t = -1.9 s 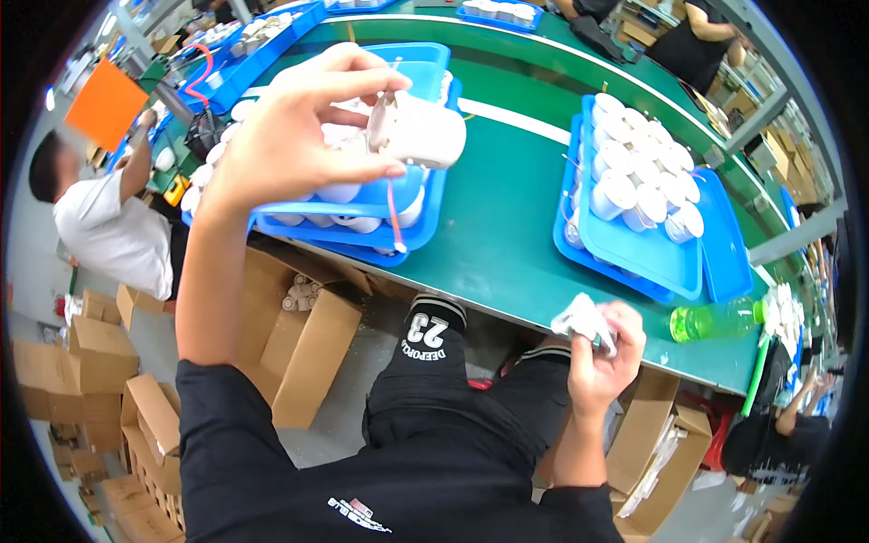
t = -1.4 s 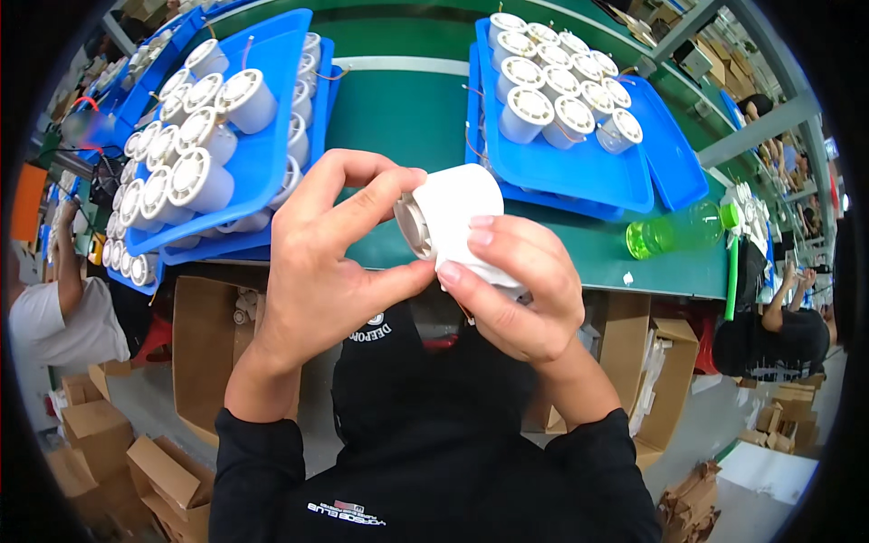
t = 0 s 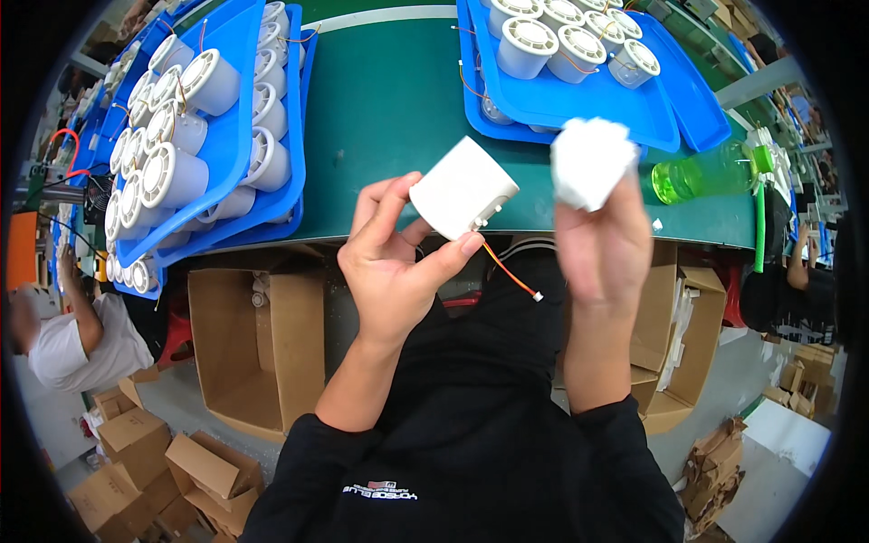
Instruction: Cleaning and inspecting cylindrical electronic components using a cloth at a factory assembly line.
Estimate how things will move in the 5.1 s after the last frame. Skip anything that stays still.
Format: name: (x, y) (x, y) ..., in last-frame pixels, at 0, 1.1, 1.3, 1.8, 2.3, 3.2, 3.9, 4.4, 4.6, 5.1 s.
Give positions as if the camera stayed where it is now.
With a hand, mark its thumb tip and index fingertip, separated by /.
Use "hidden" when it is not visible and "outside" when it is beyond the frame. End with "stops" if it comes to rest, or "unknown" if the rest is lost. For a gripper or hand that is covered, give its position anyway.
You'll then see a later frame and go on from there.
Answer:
white wiping cloth: (592, 162) (513, 233) (538, 230) (534, 241) (532, 243) (599, 273) (606, 289) (537, 275) (511, 288) (512, 282)
white cylindrical component with wire: (463, 189) (502, 305) (419, 216) (407, 186) (402, 199) (625, 82) (611, 61) stops
white cylindrical component with wire: (210, 81) (210, 81) (210, 81) (210, 81) (210, 81) (210, 81) (210, 81) (210, 81) (227, 80) (217, 48)
left hand: (475, 242)/(421, 171) (470, 319)/(469, 310) (417, 272)/(385, 196) (352, 211)/(437, 195) (361, 224)/(447, 208) (636, 97)/(623, 52) outside (190, 83)/(173, 52) (235, 61)/(207, 45) (204, 62)/(207, 17)
right hand: (623, 174)/(603, 123) (531, 242)/(509, 222) (550, 231)/(539, 208) (527, 245)/(543, 228) (524, 247)/(538, 229) (605, 290)/(621, 276) (604, 299)/(617, 282) (542, 284)/(544, 266) (519, 298)/(519, 279) (516, 294)/(518, 274)

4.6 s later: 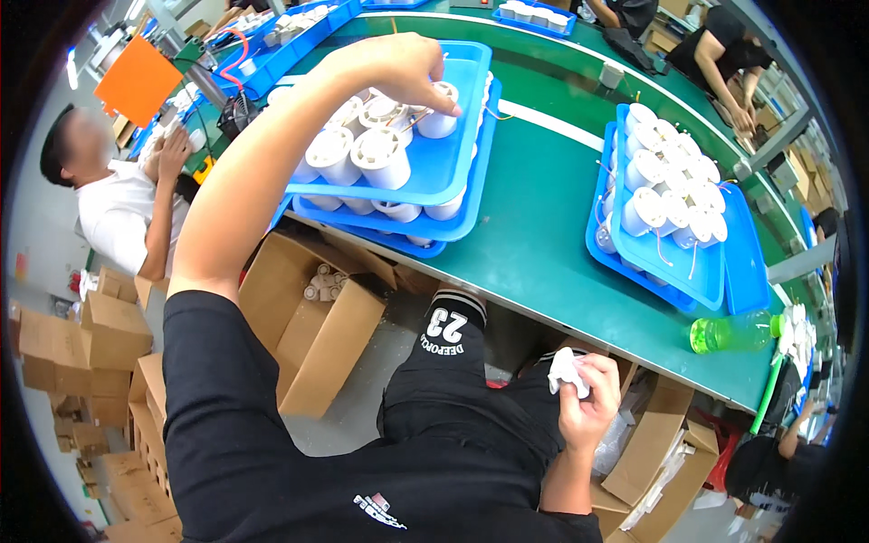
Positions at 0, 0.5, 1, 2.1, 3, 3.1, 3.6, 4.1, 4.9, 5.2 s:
white wiping cloth: (566, 371) (568, 367) (627, 281) (671, 329) (629, 336) (620, 348) (612, 303) (683, 327) (563, 384) (548, 403)
white cylindrical component with wire: (437, 111) (444, 82) (597, 185) (628, 298) (592, 301) (601, 311) (572, 300) (582, 342) (552, 418) (533, 442)
left hand: (454, 103)/(430, 70) (432, 86)/(443, 49) (540, 204)/(583, 174) (611, 324)/(622, 299) (587, 334)/(579, 275) (592, 348)/(585, 279) (557, 306)/(564, 283) (564, 366)/(576, 316) (524, 401)/(535, 394) (500, 439)/(514, 434)
right hand: (568, 381)/(577, 365) (565, 378)/(576, 362) (614, 290)/(651, 279) (646, 330)/(689, 330) (612, 333)/(636, 327) (598, 331)/(626, 325) (602, 311)/(622, 303) (696, 343)/(698, 306) (576, 392)/(574, 380) (557, 404)/(550, 396)

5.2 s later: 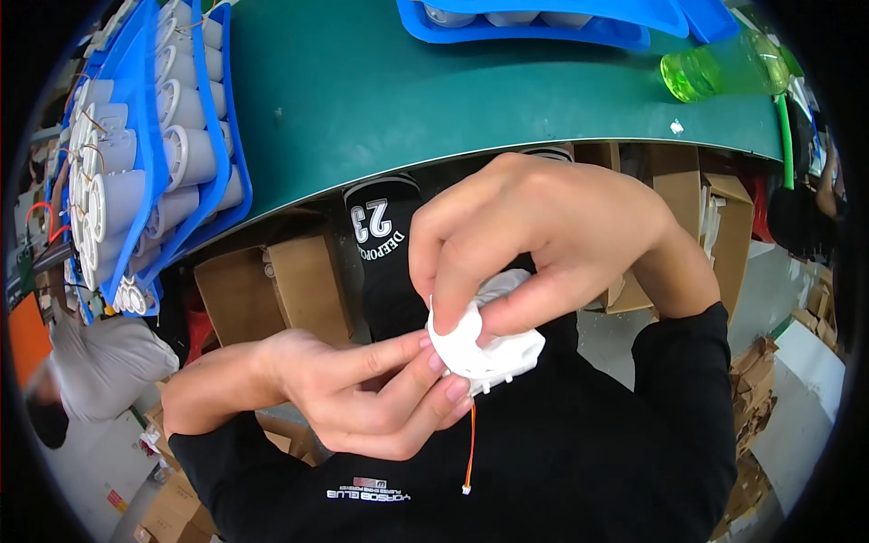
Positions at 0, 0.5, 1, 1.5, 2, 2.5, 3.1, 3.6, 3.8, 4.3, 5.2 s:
white wiping cloth: (464, 333) (477, 325) (625, 305) (668, 251) (668, 246) (662, 251) (663, 257) (666, 247) (660, 248) (658, 241) (600, 212)
white cylindrical component with wire: (502, 350) (511, 380) (417, 251) (340, 75) (391, 47) hidden outside (704, 3) (717, 12) outside outside
left hand: (445, 386)/(453, 381) (467, 418)/(465, 403) (393, 302)/(356, 262) (269, 132)/(348, 85) (310, 99)/(411, 60) outside unknown
right hand: (485, 319)/(457, 325) (491, 332)/(458, 331) (630, 285)/(609, 280) (686, 239)/(664, 220) (690, 231)/(664, 215) (675, 250)/(663, 227) (675, 257)/(664, 236) (682, 247)/(664, 226) (674, 247)/(661, 225) (674, 241)/(658, 219) (616, 210)/(595, 185)

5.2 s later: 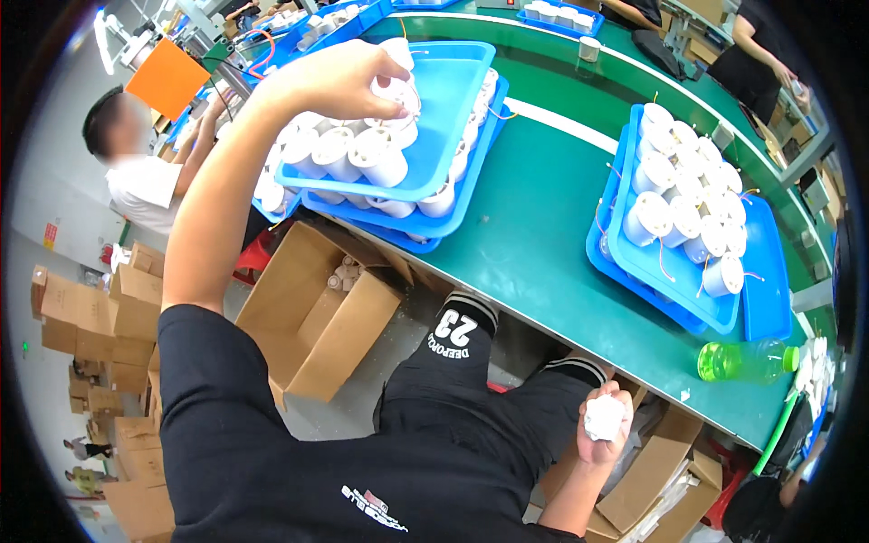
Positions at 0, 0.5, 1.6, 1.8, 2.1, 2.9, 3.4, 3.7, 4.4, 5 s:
white wiping cloth: (604, 417) (552, 404) (596, 322) (577, 342) (567, 373) (557, 364) (561, 363) (563, 363) (596, 351) (569, 360)
white cylindrical component with wire: (398, 130) (409, 120) (562, 288) (558, 339) (548, 384) (534, 380) (550, 328) (555, 334) (554, 330) (549, 335)
left hand: (406, 110)/(400, 78) (405, 128)/(402, 94) (522, 294)/(577, 248) (533, 346)/(579, 311) (520, 390)/(562, 355) (499, 403)/(536, 345) (533, 347)/(541, 321) (538, 355)/(547, 327) (530, 327)/(555, 322) (533, 363)/(535, 319)
right hand: (615, 420)/(612, 401) (564, 400)/(562, 386) (602, 348)/(614, 335) (583, 358)/(585, 341) (582, 380)/(577, 359) (545, 379)/(563, 370) (559, 351)/(572, 348) (550, 361)/(563, 354) (581, 362)/(598, 358) (542, 365)/(559, 346)

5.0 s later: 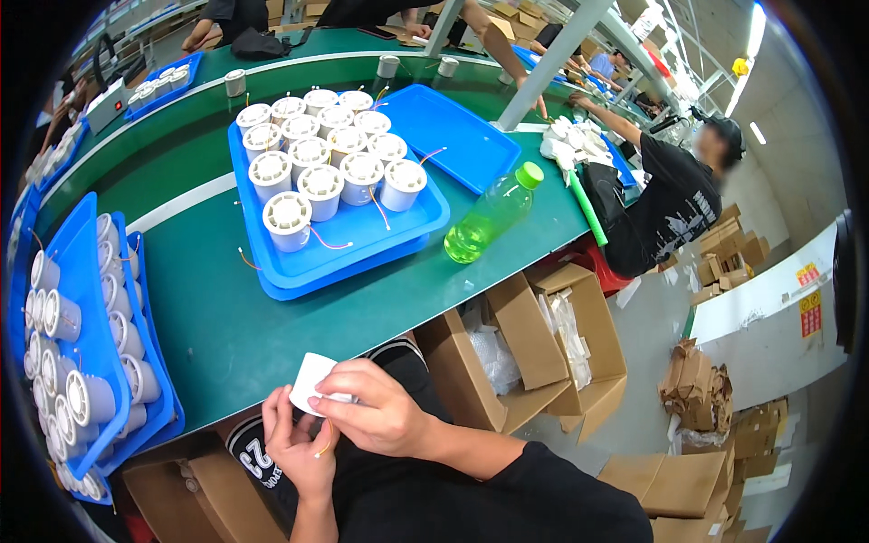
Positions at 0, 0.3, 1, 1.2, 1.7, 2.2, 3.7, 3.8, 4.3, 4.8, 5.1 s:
white wiping cloth: (339, 394) (333, 379) (344, 344) (347, 334) (395, 329) (393, 339) (445, 329) (450, 328) (451, 328) (362, 279) (389, 272)
white cylindrical component with wire: (315, 383) (313, 379) (315, 382) (315, 387) (303, 371) (309, 374) (291, 331) (292, 333) (322, 327) (334, 326) (330, 328)
left hand: (332, 412)/(294, 384) (328, 414)/(289, 383) (327, 414)/(290, 384) (330, 414)/(288, 385) (329, 399)/(277, 369) (334, 402)/(281, 371) (262, 351)/(321, 329) (264, 352)/(324, 331) (290, 351)/(352, 323) (283, 348)/(363, 330) (292, 353)/(364, 324)
right hand: (330, 415)/(317, 399) (332, 404)/(319, 386) (339, 409)/(329, 392) (360, 359)/(353, 350) (398, 331)/(394, 320) (395, 345)/(393, 337) (447, 332)/(449, 318) (452, 331)/(455, 317) (453, 334)/(459, 321) (382, 315)/(382, 300) (395, 287)/(406, 280)

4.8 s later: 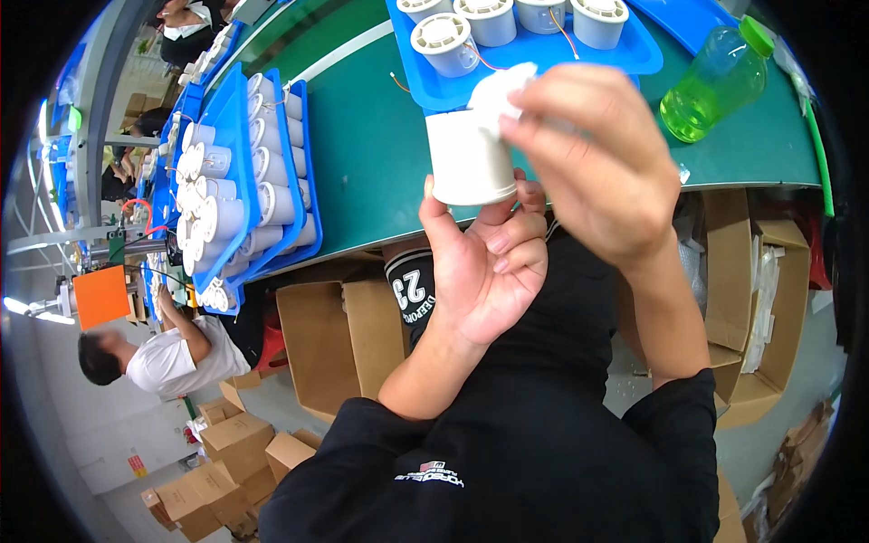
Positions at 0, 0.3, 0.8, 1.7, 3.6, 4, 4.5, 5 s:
white wiping cloth: (500, 95) (546, 94) (583, 145) (636, 199) (443, 164) (356, 277) (369, 329) (420, 316)
white cylindrical component with wire: (470, 156) (457, 156) (463, 143) (472, 65) (463, 62) stops
white cylindrical component with wire: (209, 160) (209, 160) (209, 160) (209, 160) (269, 206) (334, 315) (363, 368) (409, 377)
left hand: (418, 178)/(513, 171) (419, 183)/(514, 163) (398, 166)/(483, 155) (490, 75)/(471, 41) (300, 214)/(272, 163) (373, 327)/(345, 273) (391, 378)/(368, 331) (404, 396)/(380, 297)
right hand: (533, 153)/(520, 124) (559, 120)/(565, 106) (590, 172)/(601, 163) (650, 209)/(650, 196) (475, 182)/(451, 173) (394, 290)/(367, 301) (397, 341)/(381, 351) (434, 327)/(436, 320)

